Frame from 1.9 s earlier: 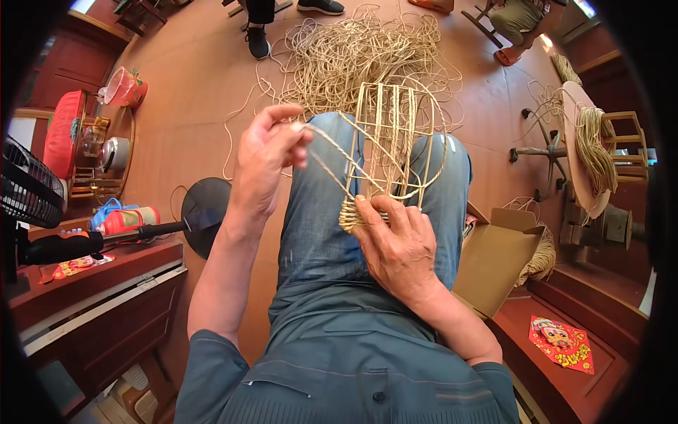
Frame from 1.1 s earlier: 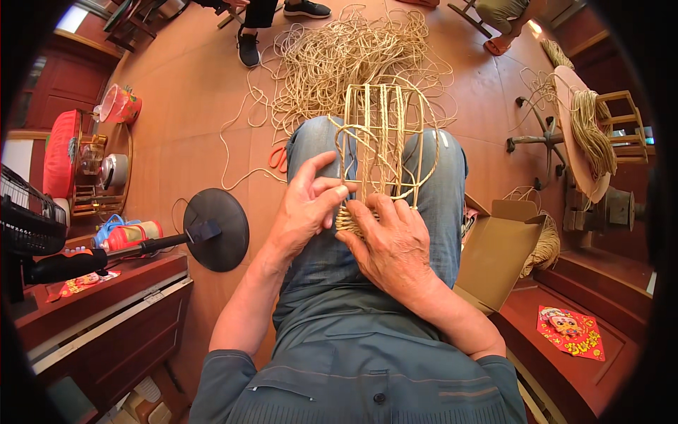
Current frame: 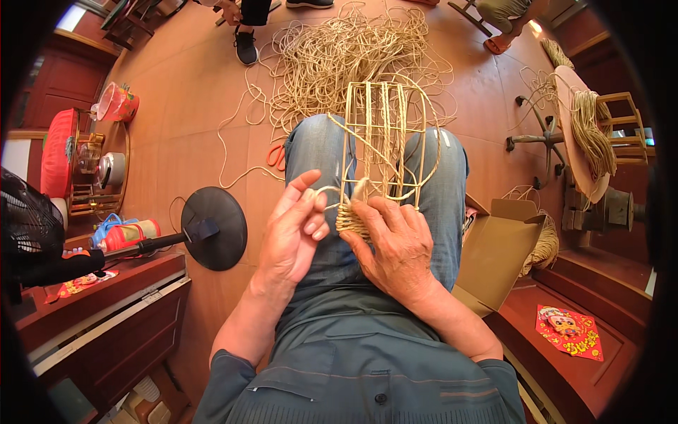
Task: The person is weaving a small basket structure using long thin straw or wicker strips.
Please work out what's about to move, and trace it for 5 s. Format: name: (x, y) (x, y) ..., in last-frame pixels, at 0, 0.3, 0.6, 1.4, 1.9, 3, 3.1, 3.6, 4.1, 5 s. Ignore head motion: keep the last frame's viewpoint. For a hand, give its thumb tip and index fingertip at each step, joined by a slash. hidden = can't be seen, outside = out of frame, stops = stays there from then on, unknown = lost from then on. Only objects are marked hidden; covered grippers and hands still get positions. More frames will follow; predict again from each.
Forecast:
long straw weaving strand: (331, 190) (298, 198) (255, 202) (289, 174) (315, 175) (303, 189) (263, 192) (207, 168) (331, 148) (319, 171)
left hand: (308, 192)/(315, 174) (254, 192)/(265, 175) (179, 183)/(195, 171) (194, 184)/(192, 177) (321, 200)/(325, 185) (276, 183)/(280, 155) (216, 184)/(223, 151) (99, 166)/(92, 152) (340, 229)/(350, 200) (364, 234)/(360, 204)
right hand: (349, 234)/(358, 205) (346, 228)/(349, 202) (319, 217)/(321, 203) (351, 203)/(359, 202) (353, 199)/(357, 197) (331, 214)/(332, 195) (324, 216)/(325, 203) (350, 203)/(358, 202) (377, 190)/(385, 187) (377, 210)/(367, 166)

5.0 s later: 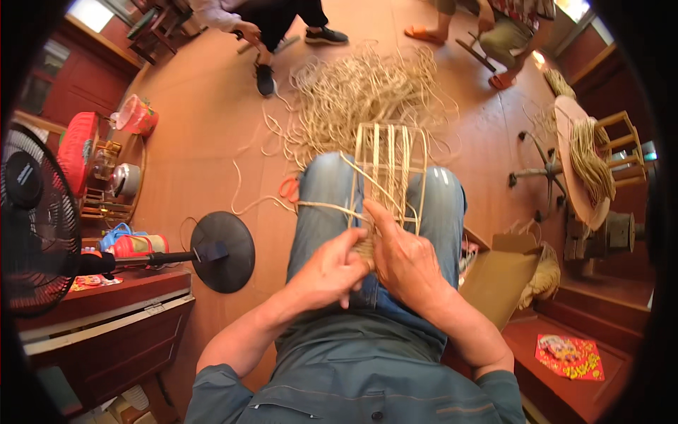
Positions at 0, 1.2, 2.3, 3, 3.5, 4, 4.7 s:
long straw weaving strand: (331, 207) (446, 203) (442, 155) (407, 161) (408, 161) (404, 169) (439, 223)
left hand: (369, 266)/(366, 240) (392, 279)/(393, 239) (394, 265)/(392, 240) (392, 263)/(392, 240) (393, 262)/(392, 241) (392, 261)/(391, 240) (397, 261)/(406, 240)
right hand: (381, 245)/(374, 204) (489, 181)/(491, 165) (401, 241)/(406, 208) (402, 241)/(411, 213) (410, 237)/(415, 215) (407, 235)/(412, 215) (460, 231)/(462, 223)

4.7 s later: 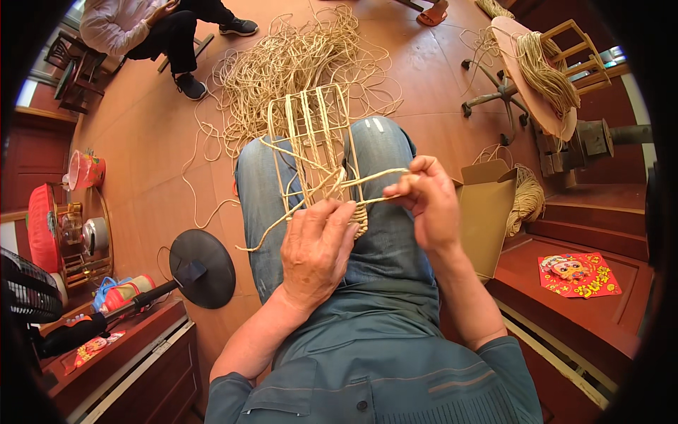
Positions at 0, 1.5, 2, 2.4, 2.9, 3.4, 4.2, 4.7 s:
long straw weaving strand: (387, 173) (390, 173) (385, 167) (392, 165) (393, 167) (401, 176) (335, 120) (310, 149)
left hand: (351, 227)/(351, 202) (316, 222)/(318, 203) (331, 206)/(341, 181) (348, 212)/(372, 172) (351, 212)/(372, 177) (336, 232)/(352, 199) (277, 177)/(272, 155) (335, 217)/(342, 201)
right hand: (413, 175)/(412, 166) (371, 203)/(365, 193) (366, 202)/(364, 195) (364, 194)/(364, 189) (364, 194)/(364, 189) (349, 207)/(361, 185) (367, 191)/(363, 189) (367, 196)/(359, 195)

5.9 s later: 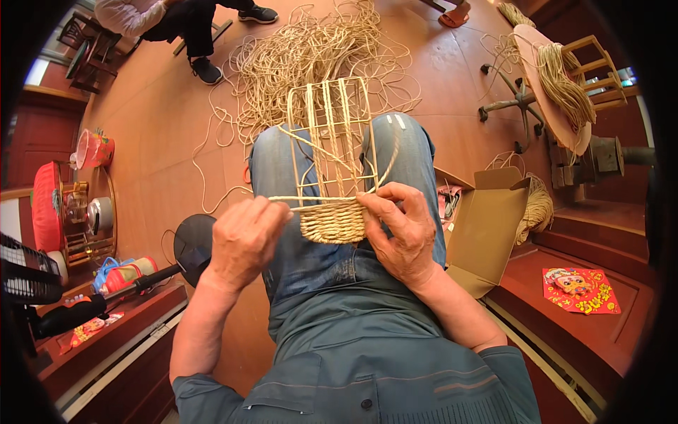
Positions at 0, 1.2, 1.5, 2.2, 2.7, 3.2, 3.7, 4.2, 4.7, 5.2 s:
long straw weaving strand: (302, 199) (362, 85) (381, 84) (399, 88) (367, 131) (303, 137) (279, 188) (251, 184) (250, 160) (249, 176)
left hand: (287, 216)/(280, 216) (312, 198)/(304, 164) (339, 210)/(336, 170) (340, 199)/(330, 144) (322, 207)/(323, 182) (267, 111)/(272, 94) (277, 194)/(258, 171) (302, 199)/(297, 189) (307, 194)/(290, 168) (304, 199)/(293, 163)
right hand: (371, 215)/(364, 195) (357, 214)/(356, 193) (358, 216)/(359, 192) (364, 215)/(359, 196) (346, 216)/(338, 197) (322, 239)/(322, 199) (316, 248)/(320, 197) (318, 246)/(319, 197) (321, 250)/(318, 199) (317, 244)/(315, 206)

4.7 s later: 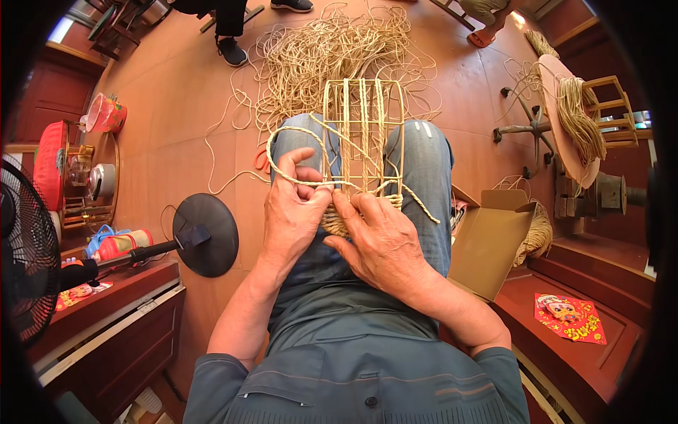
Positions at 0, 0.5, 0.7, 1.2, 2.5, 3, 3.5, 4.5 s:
long straw weaving strand: (273, 143) (270, 159) (272, 162) (322, 169) (215, 191) (298, 166) (307, 146) (311, 149)
left hand: (325, 186)/(311, 158) (322, 190)/(314, 153) (327, 190)/(318, 153) (296, 183)/(300, 162) (121, 178)/(125, 166) (320, 210)/(324, 193) (320, 212)/(331, 189) (320, 183)/(325, 158)
right hand: (332, 243)/(338, 192) (330, 236)/(333, 198) (331, 232)/(338, 199) (334, 226)/(340, 198) (319, 196)/(328, 196) (341, 188)/(351, 188) (348, 200)/(348, 189) (339, 206)/(346, 201)

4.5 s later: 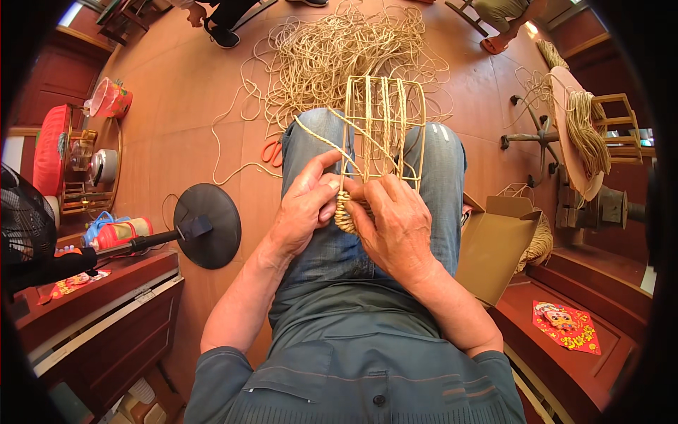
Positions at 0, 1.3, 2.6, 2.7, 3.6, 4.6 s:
long straw weaving strand: (328, 144) (349, 132) (332, 149) (332, 148) (438, 159) (434, 160)
left hand: (336, 180)/(341, 155) (340, 202)/(345, 187) (361, 226)/(353, 192) (359, 225)/(351, 186) (371, 225)/(383, 194) (382, 218)/(389, 191)
right hand: (354, 204)/(363, 199) (373, 180)/(384, 181) (373, 192)/(375, 154) (373, 192)/(379, 156) (471, 166)/(472, 160) (420, 204)/(430, 184)

